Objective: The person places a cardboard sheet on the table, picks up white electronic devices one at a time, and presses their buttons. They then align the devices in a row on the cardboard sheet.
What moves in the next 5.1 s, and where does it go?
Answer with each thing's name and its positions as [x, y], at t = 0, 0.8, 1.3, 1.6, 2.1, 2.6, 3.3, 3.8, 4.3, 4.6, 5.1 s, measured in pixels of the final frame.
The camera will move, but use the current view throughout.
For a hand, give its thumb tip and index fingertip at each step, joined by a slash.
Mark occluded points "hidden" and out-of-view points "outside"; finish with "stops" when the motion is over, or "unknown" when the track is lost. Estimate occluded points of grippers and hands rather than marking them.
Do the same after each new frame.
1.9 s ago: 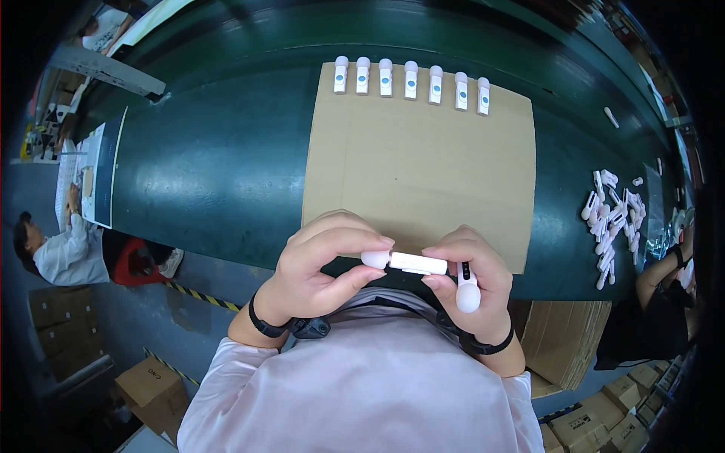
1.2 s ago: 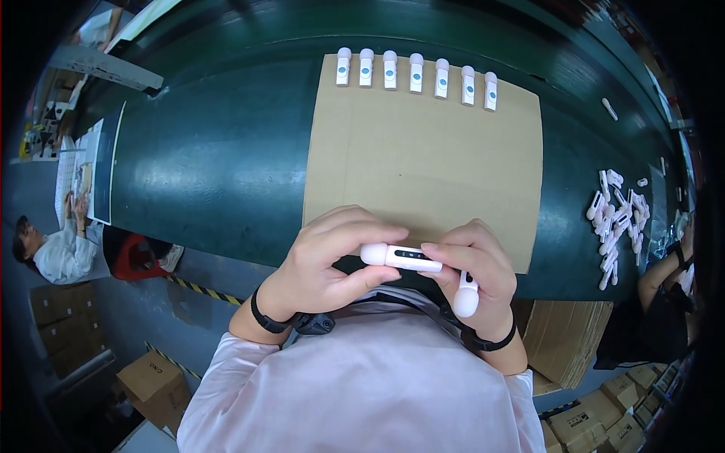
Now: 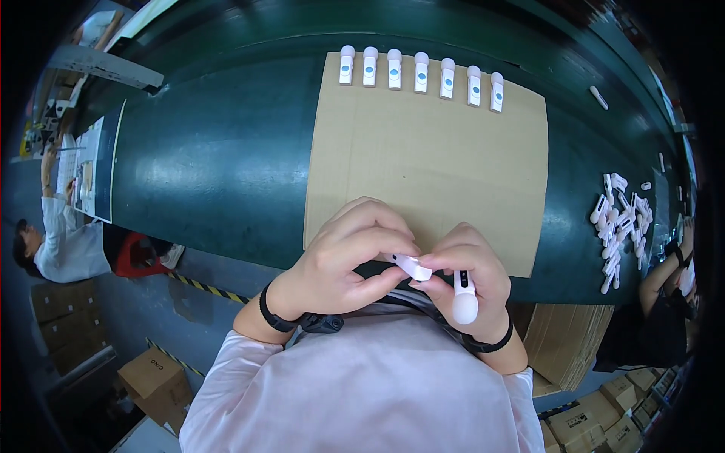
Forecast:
white wand-shaped device: [408, 265] [323, 111] [339, 118] [340, 109] stops
white wand-shaped device: [463, 294] [454, 255] [446, 246] [447, 243] [441, 240] [413, 263] [407, 268] [406, 268] [430, 265] [532, 221] [525, 107]
left hand: [399, 267]/[414, 251] [322, 117]/[320, 110] [332, 145]/[336, 129] [333, 136]/[338, 119] [336, 184]/[345, 150] [395, 275]/[395, 244] [392, 271]/[402, 251] [396, 269]/[404, 248] [394, 258]/[401, 237] [300, 190]/[296, 171] [262, 194]/[247, 160]
right hand: [412, 280]/[422, 259] [443, 269]/[446, 248] [434, 265]/[440, 240] [435, 263]/[442, 239] [429, 259]/[438, 237] [406, 272]/[412, 249] [416, 277]/[424, 253] [418, 273]/[425, 253] [427, 276]/[442, 257] [530, 231]/[541, 217] [529, 126]/[531, 117]

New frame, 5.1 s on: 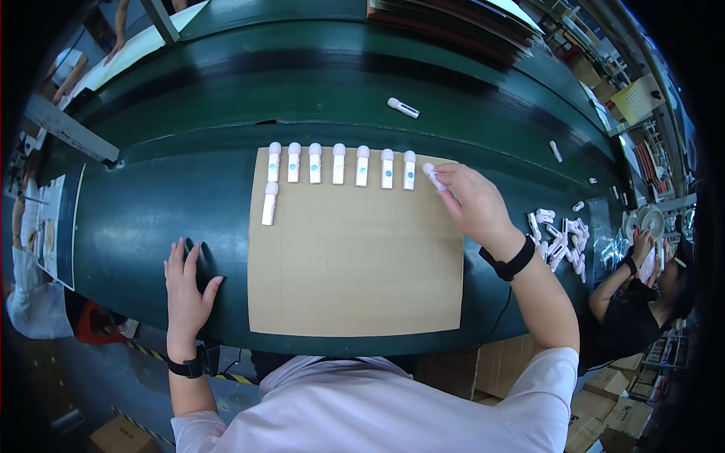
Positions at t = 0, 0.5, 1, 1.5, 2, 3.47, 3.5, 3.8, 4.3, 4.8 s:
white wand-shaped device: [403, 108] [403, 108] [403, 108] [403, 108] [403, 108] [308, 336] [318, 340] [340, 344] [344, 351] [333, 354]
left hand: [211, 278]/[195, 247] [216, 279]/[195, 244] [211, 278]/[194, 244] [209, 166]/[208, 145] [292, 100]/[299, 88] [297, 331]/[297, 313] [305, 333]/[305, 315] [333, 349]/[327, 327] [338, 354]/[334, 332] [334, 354]/[335, 335]
right hand: [442, 192]/[443, 184] [432, 202]/[431, 192] [436, 193]/[435, 179] [473, 194]/[479, 164] [476, 200]/[481, 170] [408, 347]/[405, 301] [390, 348]/[387, 304] [353, 346]/[352, 328] [359, 351]/[358, 336] [351, 353]/[355, 336]

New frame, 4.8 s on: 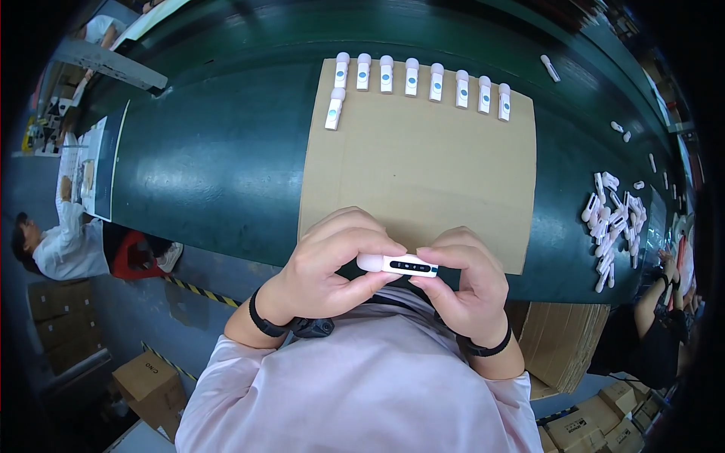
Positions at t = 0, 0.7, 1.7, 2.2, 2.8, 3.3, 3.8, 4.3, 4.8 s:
white wand-shaped device: [398, 265] [398, 266] [530, 187] [525, 112] stops
white wand-shaped device: [551, 68] [551, 68] [551, 68] [551, 68] [551, 68] [551, 68] outside [376, 12] [386, 256]
left hand: [393, 273]/[400, 247] [394, 273]/[404, 254] [320, 226]/[324, 204] [265, 200]/[266, 184] [265, 189]/[268, 174] [264, 177]/[263, 162] [260, 183]/[257, 167] [294, 202]/[290, 183] [394, 256]/[403, 226]
right hand: [413, 275]/[422, 252] [408, 281]/[419, 262] [530, 190]/[534, 167] [522, 102]/[522, 100] [521, 99]/[523, 99] [517, 58]/[514, 52] [475, 48]/[468, 47] [517, 100]/[514, 87] [441, 258]/[440, 240]

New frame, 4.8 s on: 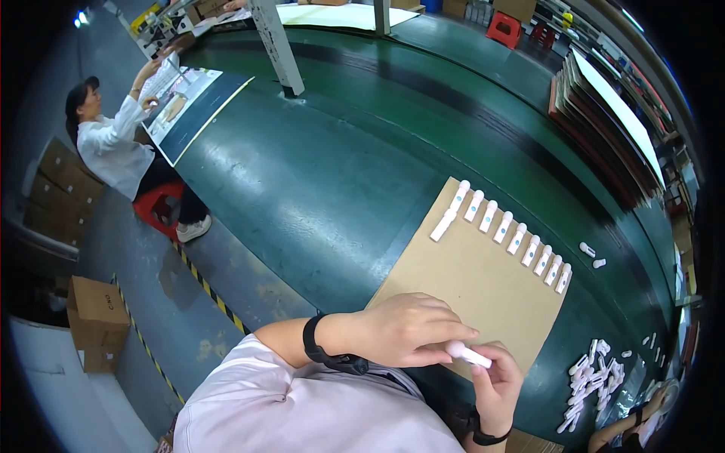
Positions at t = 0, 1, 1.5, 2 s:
left hand: [447, 354]/[467, 337] [438, 361]/[451, 343] [438, 359]/[451, 345] [443, 360]/[460, 350]
right hand: [471, 367]/[476, 355] [453, 371]/[470, 356] [454, 367]/[473, 354] [448, 369]/[464, 358]

